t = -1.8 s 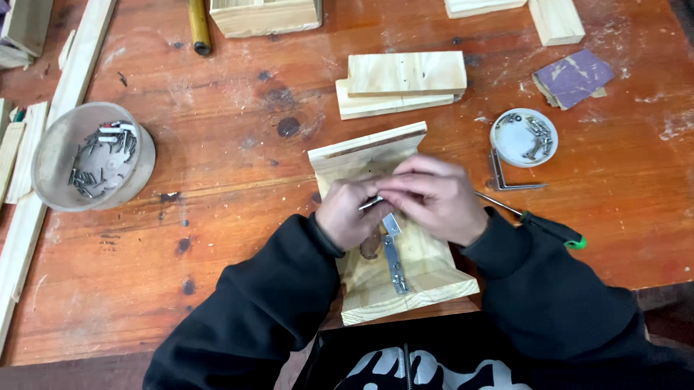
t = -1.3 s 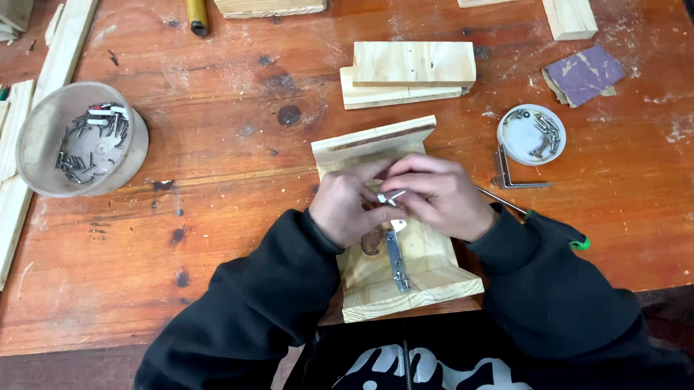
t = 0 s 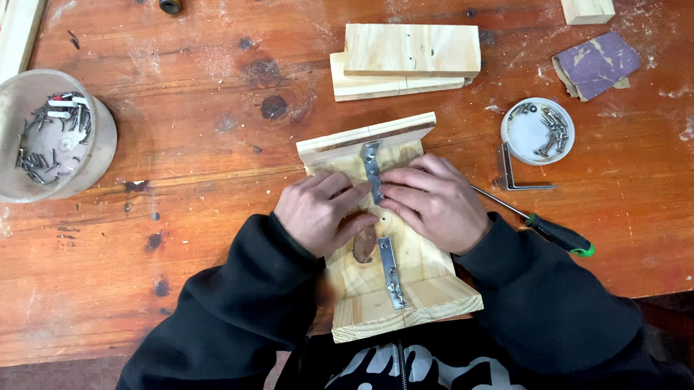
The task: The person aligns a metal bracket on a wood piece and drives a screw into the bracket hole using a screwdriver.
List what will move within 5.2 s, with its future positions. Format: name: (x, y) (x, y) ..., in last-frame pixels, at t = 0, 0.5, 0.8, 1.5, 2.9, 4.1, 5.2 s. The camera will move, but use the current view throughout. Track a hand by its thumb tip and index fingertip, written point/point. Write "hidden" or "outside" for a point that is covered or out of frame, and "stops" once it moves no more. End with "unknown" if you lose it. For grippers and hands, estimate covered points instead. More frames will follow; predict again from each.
metal L-shaped bracket: (372, 169) (370, 167) (368, 168) (367, 169) (381, 182) (373, 170) (369, 167)
left hand: (375, 215)/(369, 187) (373, 216)/(368, 188) (373, 213)/(366, 187) (364, 200)/(364, 184) (373, 208)/(375, 197) (341, 164)/(331, 134) (339, 161)/(328, 145)
right hand: (380, 199)/(379, 192) (378, 193)/(380, 190) (378, 194)/(377, 192) (380, 193)/(377, 192) (389, 203)/(390, 203) (382, 199)/(378, 193) (378, 197)/(377, 184)

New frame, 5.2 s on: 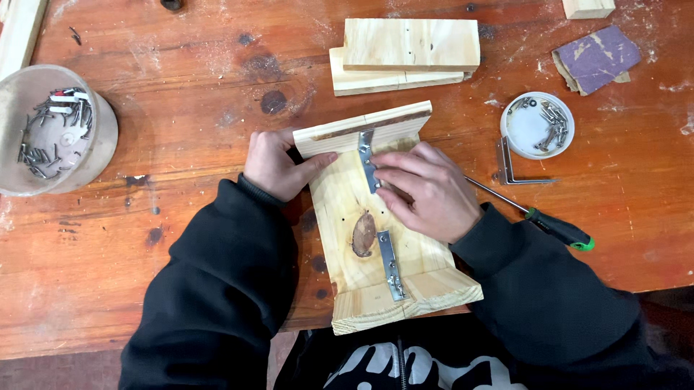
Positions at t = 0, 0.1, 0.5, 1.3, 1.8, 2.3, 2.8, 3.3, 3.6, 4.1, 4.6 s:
right hand: (376, 189)/(375, 176) (377, 190)/(375, 173) (377, 191)/(371, 171) (374, 193)/(371, 167) (377, 192)/(369, 163) (370, 193)/(370, 156) (364, 193)/(365, 158) stops

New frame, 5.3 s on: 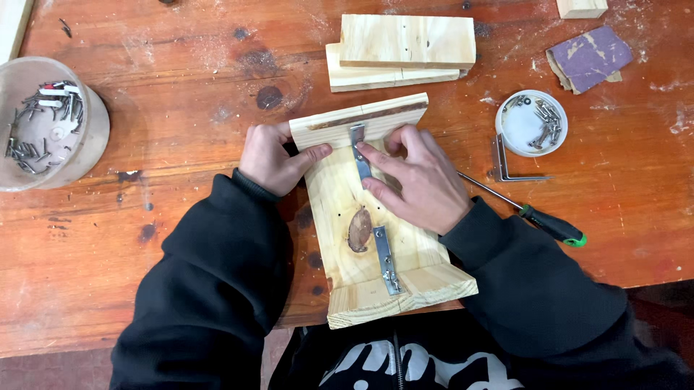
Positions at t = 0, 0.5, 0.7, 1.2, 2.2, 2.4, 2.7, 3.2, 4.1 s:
metal L-shaped bracket: (360, 154) (362, 145) (362, 141) (383, 147) (396, 165) (396, 167) (395, 167) (378, 167) (366, 178)
pine side panel with dark stripe: (359, 121) (360, 118) (349, 106) (350, 111) (357, 121) (355, 120) (355, 121) (354, 118) (357, 125)
right hand: (367, 182)/(360, 151) (367, 182)/(363, 138) (368, 183)/(364, 141) (404, 166)/(406, 162) (402, 204)/(413, 203) (402, 205)/(413, 204) (402, 204)/(413, 206) (390, 191)/(386, 188) (364, 210)/(370, 186)

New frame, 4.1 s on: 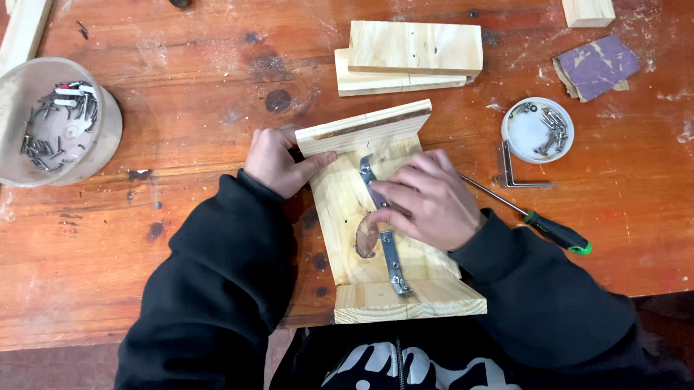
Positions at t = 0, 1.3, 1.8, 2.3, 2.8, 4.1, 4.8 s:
metal L-shaped bracket: (371, 181) (365, 159) stops
right hand: (369, 213)/(375, 189) (378, 190)/(372, 170) (383, 188)/(373, 170) (381, 189)/(369, 166) (380, 188)/(374, 165) (375, 189)/(375, 168) (371, 191)/(368, 163)

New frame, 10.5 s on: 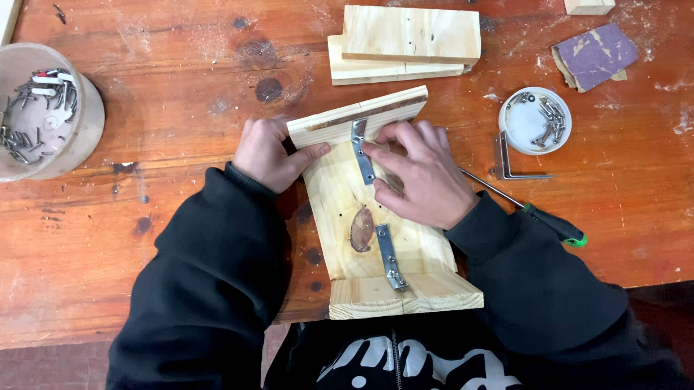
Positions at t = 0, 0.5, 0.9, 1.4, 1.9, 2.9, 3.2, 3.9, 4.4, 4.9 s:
plain pine side panel: (406, 297) (406, 297) (406, 297) (406, 297) (406, 297) (397, 292) (399, 297) (383, 294) (378, 290) (378, 290)
left hand: (331, 143)/(321, 129) (333, 142)/(322, 129) (331, 142)/(321, 128) (332, 143)/(323, 128) (333, 151)/(321, 122) (267, 128)/(262, 90) (272, 127)/(273, 101) (403, 236)/(396, 233) (517, 188)/(512, 183) (521, 201)/(531, 151)
right hand: (379, 185)/(369, 155) (379, 185)/(367, 155) (379, 184)/(367, 154) (378, 185)/(367, 153) (382, 186)/(373, 154) (415, 327)/(401, 297) (415, 315)/(401, 302) (440, 313)/(423, 286) (529, 227)/(521, 217) (545, 144)/(540, 143)

